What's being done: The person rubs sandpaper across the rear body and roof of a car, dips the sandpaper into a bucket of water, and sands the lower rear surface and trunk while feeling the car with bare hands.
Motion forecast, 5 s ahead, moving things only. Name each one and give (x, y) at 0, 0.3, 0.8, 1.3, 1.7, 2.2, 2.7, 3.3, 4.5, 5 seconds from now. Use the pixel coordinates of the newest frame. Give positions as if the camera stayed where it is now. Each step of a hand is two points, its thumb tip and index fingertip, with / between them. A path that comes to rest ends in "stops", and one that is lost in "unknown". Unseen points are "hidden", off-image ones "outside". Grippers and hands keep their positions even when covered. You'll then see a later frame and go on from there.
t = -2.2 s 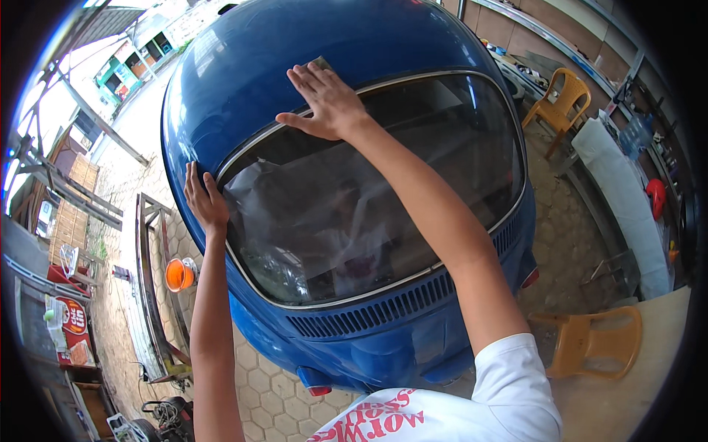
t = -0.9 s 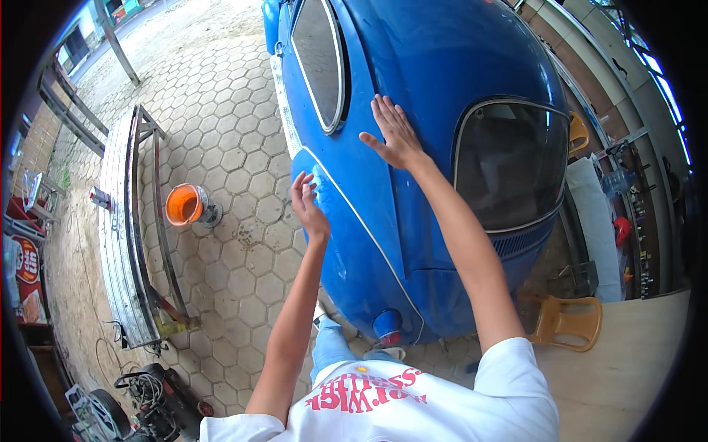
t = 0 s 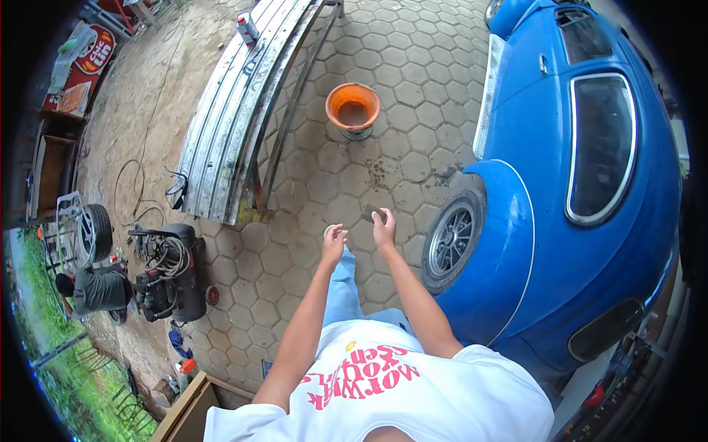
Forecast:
piece of sandpaper: (375, 214) (375, 161) (359, 127) (365, 133) (370, 170) (394, 267) (405, 357) (412, 380) (378, 361) (384, 378)
orange plastic bucket: (353, 108) (353, 108) (353, 108) (361, 117) (382, 152) (403, 285) (408, 370) (419, 407) (389, 392) (389, 392)
left hand: (344, 231)/(342, 226) (323, 194)/(321, 190) (339, 133)/(331, 126) (336, 131)/(335, 127) (350, 147)/(356, 143) (391, 249)/(405, 248) (412, 337)/(422, 337) (422, 379)/(430, 375) (394, 367)/(401, 368) (391, 377)/(392, 376)
right hand: (372, 215)/(374, 212) (373, 162)/(377, 159) (358, 129)/(360, 129) (352, 139)/(363, 136) (362, 164)/(373, 175) (390, 255)/(392, 269) (402, 354)/(396, 360) (413, 374)/(410, 376) (373, 362)/(372, 363) (382, 377)/(380, 377)

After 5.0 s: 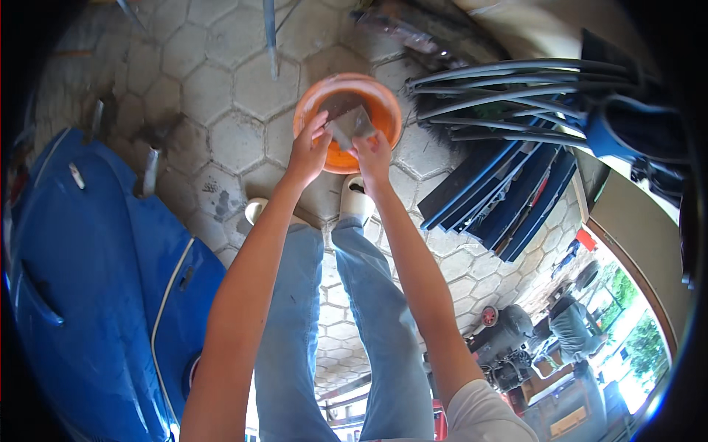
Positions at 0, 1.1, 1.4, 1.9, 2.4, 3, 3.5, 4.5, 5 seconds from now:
piece of sandpaper: (351, 127) (150, 248) (90, 338) (82, 375) (72, 388) (80, 417) (86, 416) (110, 434) (122, 434)
left hand: (330, 131)/(326, 113) (145, 259)/(137, 233) (89, 344)/(88, 327) (138, 430)/(132, 424) (130, 440)/(126, 437) (114, 427)/(117, 434) (114, 427)/(118, 434) (96, 423)/(109, 434) (106, 422)/(123, 435)
right hand: (354, 137)/(359, 135) (142, 251)/(157, 221) (70, 332)/(73, 322) (74, 379)/(72, 365) (64, 391)/(63, 381) (84, 415)/(82, 421) (101, 418)/(95, 424) unknown

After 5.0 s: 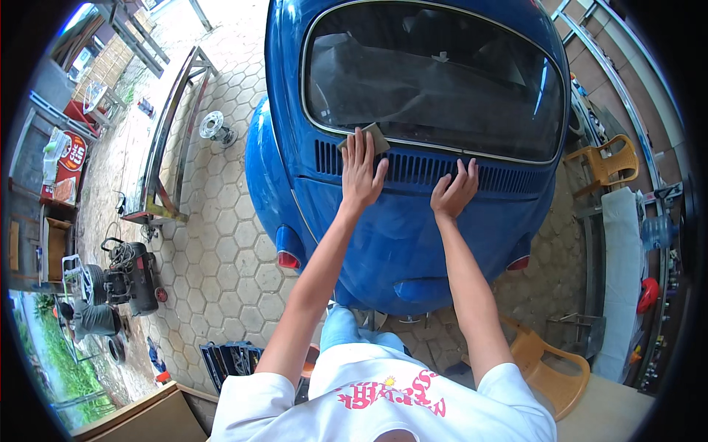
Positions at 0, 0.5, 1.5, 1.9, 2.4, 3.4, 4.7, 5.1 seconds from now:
piece of sandpaper: (366, 141) (362, 177) (331, 152) (330, 157) (321, 143) (304, 128) (282, 108) (310, 140)
left hand: (386, 161)/(366, 133) (386, 194)/(364, 165) (364, 158)/(330, 145) (366, 161)/(329, 147) (359, 140)/(317, 132) (337, 122)/(303, 117) (283, 116)/(276, 113) (341, 167)/(324, 151)
right hand: (451, 175)/(460, 160) (456, 172)/(470, 160) (444, 156)/(471, 155) (440, 160)/(468, 158) (437, 153)/(464, 151) unknown

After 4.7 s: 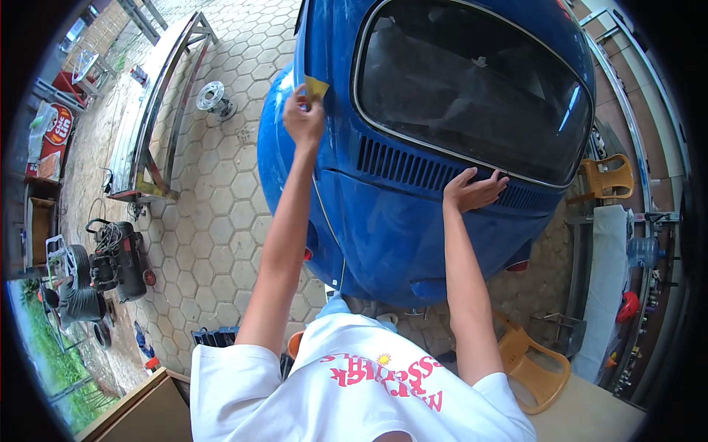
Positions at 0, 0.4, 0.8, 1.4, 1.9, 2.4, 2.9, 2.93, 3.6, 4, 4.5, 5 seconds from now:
piece of sandpaper: (314, 90) (346, 131) (357, 131) (335, 104) (341, 109) (356, 160) (353, 142) (357, 151) (347, 106) (347, 124) (317, 109) (315, 142)
left hand: (315, 99)/(306, 94) (378, 164)/(360, 144) (361, 125)/(335, 114) (352, 109)/(333, 88) (354, 112)/(337, 91) (368, 160)/(350, 137) (369, 146)/(349, 124) (372, 156)/(353, 134) (371, 138)/(352, 116) (377, 131)/(348, 109) (345, 117)/(323, 96) (350, 152)/(323, 128)

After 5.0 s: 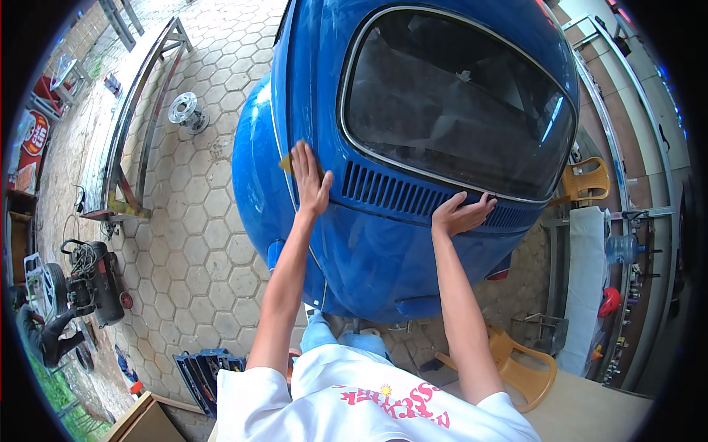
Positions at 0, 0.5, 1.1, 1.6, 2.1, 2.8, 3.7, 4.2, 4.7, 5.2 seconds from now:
piece of sandpaper: (297, 161) (328, 182) (337, 153) (360, 180) (377, 194) (446, 224) (472, 267) (499, 264) (493, 274) (478, 263)
left hand: (333, 172)/(304, 145) (368, 200)/(337, 164) (356, 180)/(339, 149) (366, 179)/(350, 153) (382, 198)/(383, 175) (441, 222)/(451, 205) (465, 260)/(466, 228) (489, 256)/(497, 217) (489, 259)/(505, 227) (467, 256)/(463, 234)
right hand: (465, 191)/(488, 191) (464, 189)/(487, 190) (464, 191)/(488, 192) (460, 192)/(484, 192) (458, 184)/(482, 185) (457, 232)/(452, 226) (487, 271)/(487, 257) (505, 268)/(506, 265) (512, 273)/(510, 263) (495, 267)/(493, 263)

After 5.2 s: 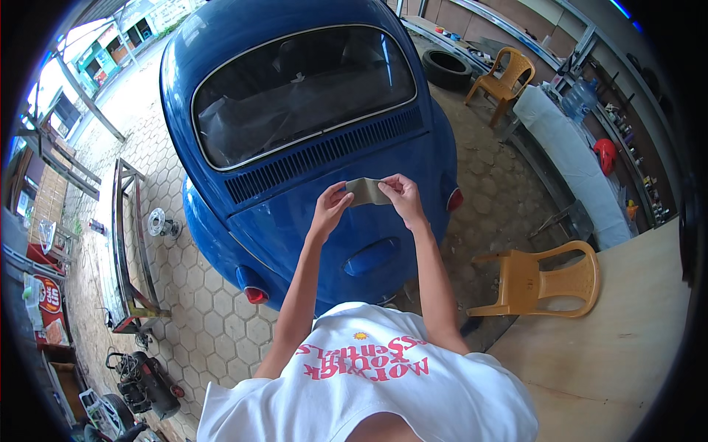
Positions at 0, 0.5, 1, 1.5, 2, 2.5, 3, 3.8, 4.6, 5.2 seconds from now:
piece of sandpaper: (367, 192) (359, 218) (365, 185) (381, 165) (384, 166) (367, 186) hidden hidden (359, 194) hidden
left hand: (350, 193)/(345, 181) (350, 221)/(345, 205) (335, 161)/(339, 148) (326, 164)/(332, 152) stops
right hand: (381, 185)/(381, 183) (375, 212)/(375, 210) (369, 177)/(387, 168) (372, 167)/(390, 156) (374, 166)/(393, 165) (358, 174)/(385, 169) (376, 159)/(402, 161) (342, 195)/(370, 180) (335, 212)/(358, 189) (353, 179)/(381, 168)

